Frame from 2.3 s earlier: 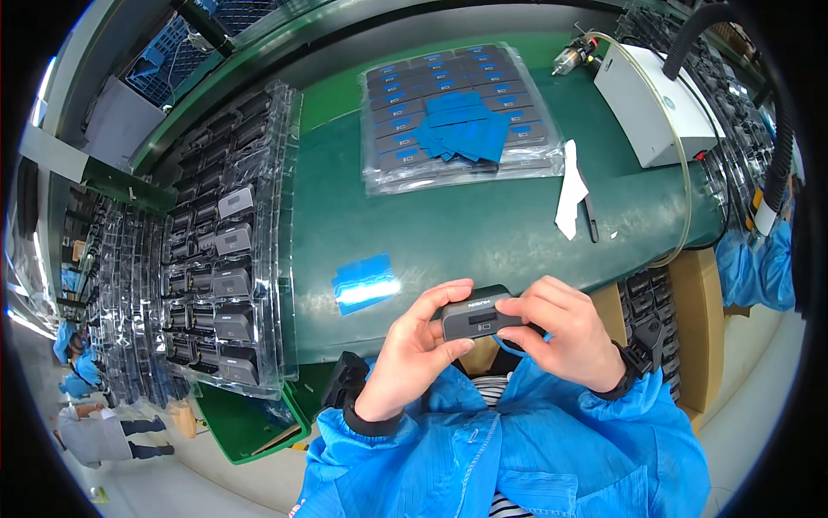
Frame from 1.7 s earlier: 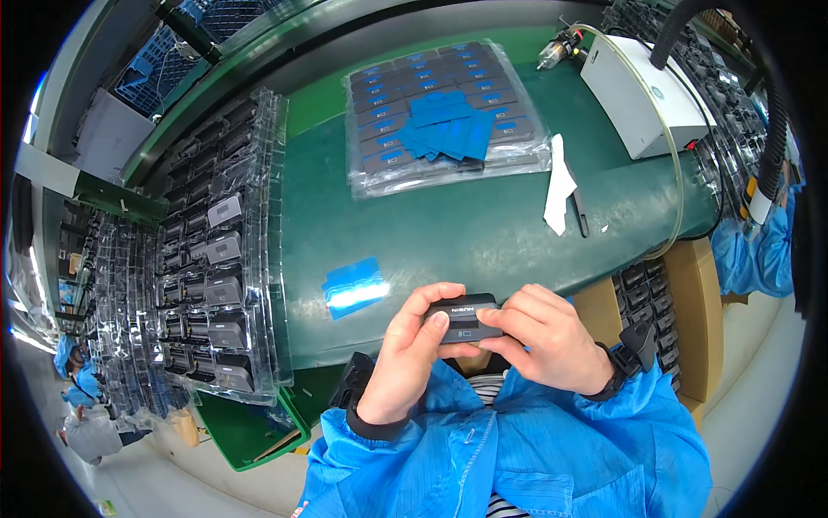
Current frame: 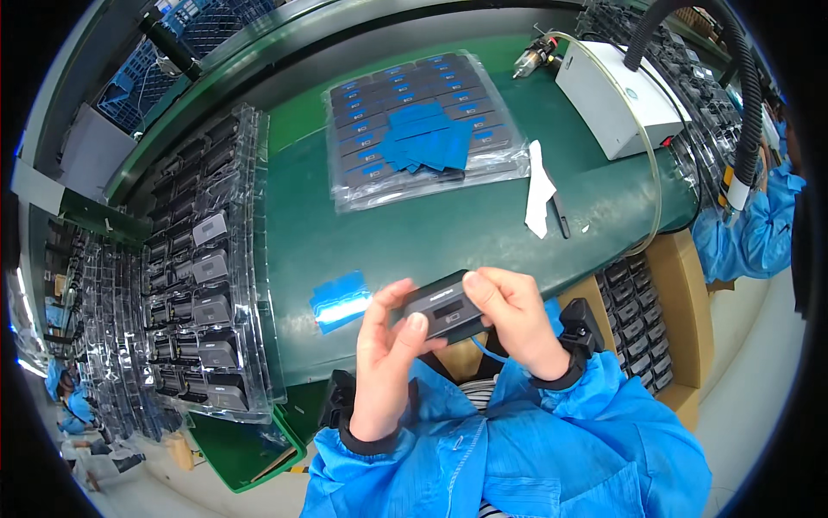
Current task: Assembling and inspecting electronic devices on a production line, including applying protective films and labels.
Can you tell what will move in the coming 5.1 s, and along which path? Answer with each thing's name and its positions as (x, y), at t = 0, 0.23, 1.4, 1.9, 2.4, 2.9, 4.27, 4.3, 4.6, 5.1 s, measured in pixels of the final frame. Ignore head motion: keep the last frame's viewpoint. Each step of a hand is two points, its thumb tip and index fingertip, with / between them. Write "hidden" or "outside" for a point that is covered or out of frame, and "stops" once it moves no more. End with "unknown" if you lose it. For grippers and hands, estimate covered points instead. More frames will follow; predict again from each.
dark gray electronic device: (442, 308) (439, 298) (424, 314) (420, 311) (375, 291) (340, 304) (207, 195) stops
left hand: (419, 318)/(414, 285) (416, 311)/(411, 277) (396, 329)/(404, 295) (398, 339)/(392, 290) (353, 313)/(347, 278) (325, 331)/(325, 321) (200, 210)/(191, 184) (199, 208)/(191, 180) (195, 345)/(178, 307) (412, 312)/(415, 312)
right hand: (462, 282)/(472, 308) (437, 296)/(461, 302) (458, 303)/(436, 310) (460, 317)/(435, 309) (410, 297)/(404, 300) (393, 312)/(389, 298) (420, 146)/(421, 112) (423, 142)/(423, 116) (429, 104)/(423, 97) (450, 321)/(438, 277)

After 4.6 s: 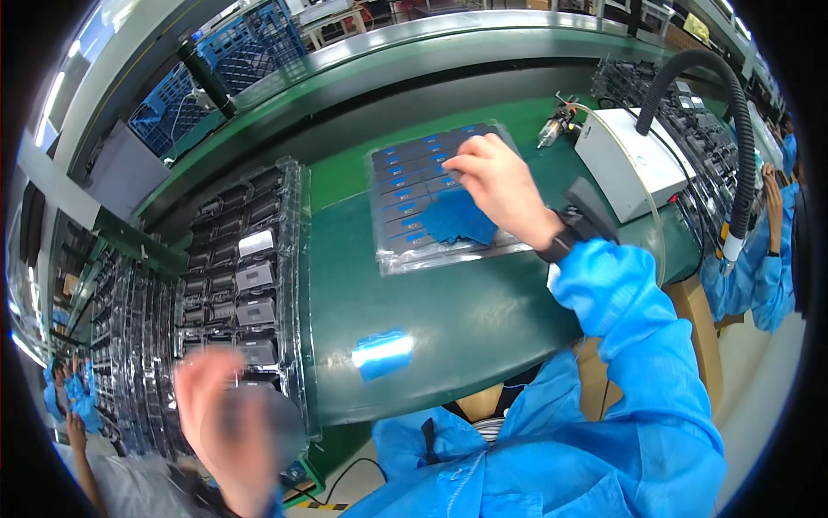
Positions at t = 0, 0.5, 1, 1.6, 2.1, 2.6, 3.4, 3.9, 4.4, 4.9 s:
dark gray electronic device: hidden hidden hidden hidden (191, 152) (456, 397) (441, 385) stops
thin dark faceplate label: hidden (457, 386) (485, 368) (515, 326) (527, 329) (563, 350) (537, 338) (532, 335) (495, 363) (451, 385)
blue and clear backing film: hidden (455, 391) (464, 320) (430, 310) stops
left hand: (249, 406)/(237, 375) (444, 375)/(446, 375) (452, 308)/(444, 310) (247, 200)/(242, 191) (218, 156)/(210, 137) (480, 420)/(439, 367) (461, 405)/(428, 355) (458, 400)/(426, 356) (459, 398)/(427, 358) (465, 397)/(434, 362)
right hand: (454, 184)/(448, 177) (476, 382)/(466, 345) (519, 360)/(519, 357) (547, 320)/(549, 315) (563, 317)/(561, 312) (594, 338)/(590, 331) (571, 330)/(567, 323) (566, 328)/(560, 321) (529, 348)/(525, 341) (482, 368)/(481, 364)

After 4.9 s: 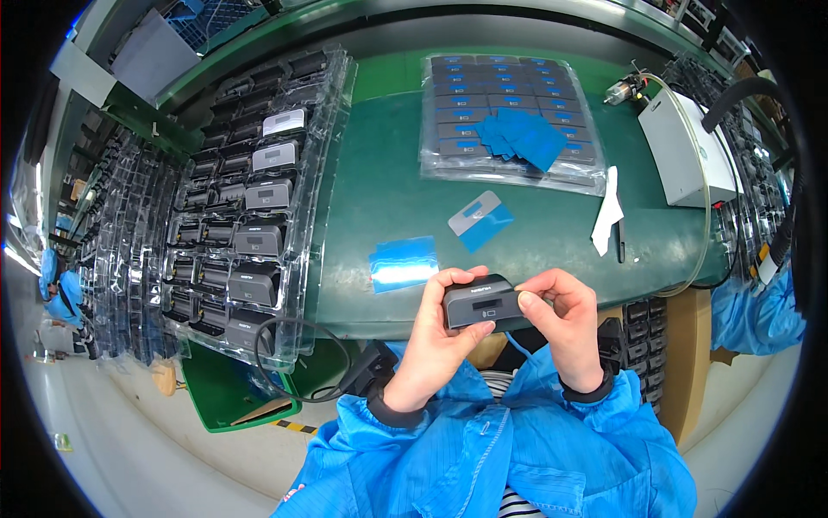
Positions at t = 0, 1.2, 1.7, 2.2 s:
dark gray electronic device: (479, 300) (709, 302) (693, 320) (506, 292)
thin dark faceplate label: (486, 307) (663, 390) (656, 389) (592, 284)
left hand: (495, 325)/(474, 276) (711, 319)/(712, 286) (689, 339)/(695, 300) (517, 321)/(499, 265)
right hand: (525, 297)/(523, 293) (663, 394)/(678, 382) (663, 382)/(675, 373) (632, 286)/(626, 278)

